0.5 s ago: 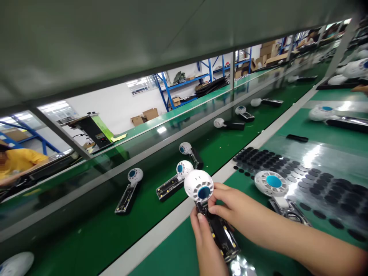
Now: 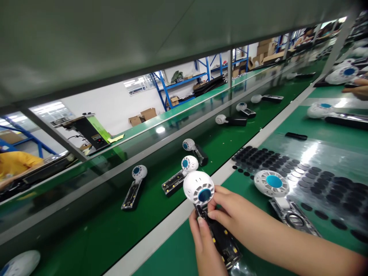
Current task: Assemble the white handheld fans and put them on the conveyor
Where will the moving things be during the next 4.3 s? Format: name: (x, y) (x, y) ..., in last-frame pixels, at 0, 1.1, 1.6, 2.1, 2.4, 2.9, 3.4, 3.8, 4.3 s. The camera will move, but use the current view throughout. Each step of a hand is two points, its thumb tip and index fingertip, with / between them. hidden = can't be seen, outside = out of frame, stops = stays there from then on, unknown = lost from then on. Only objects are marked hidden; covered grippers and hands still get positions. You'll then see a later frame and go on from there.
white handheld fan with open black handle: (209, 215) (225, 225) (177, 159) (200, 130) stops
white handheld fan with open black handle: (181, 175) (181, 175) (181, 175) (211, 151) (214, 168) (206, 221) (209, 224) (215, 228) (213, 227)
left hand: (197, 215)/(198, 206) (214, 215)/(202, 208) (173, 160)/(172, 162) (205, 149)/(204, 152) (216, 171)/(214, 173) (196, 218)/(210, 223) (197, 221)/(213, 222) (202, 220)/(207, 214) (203, 220)/(207, 213)
right hand: (215, 211)/(215, 218) (233, 227)/(217, 195) unknown

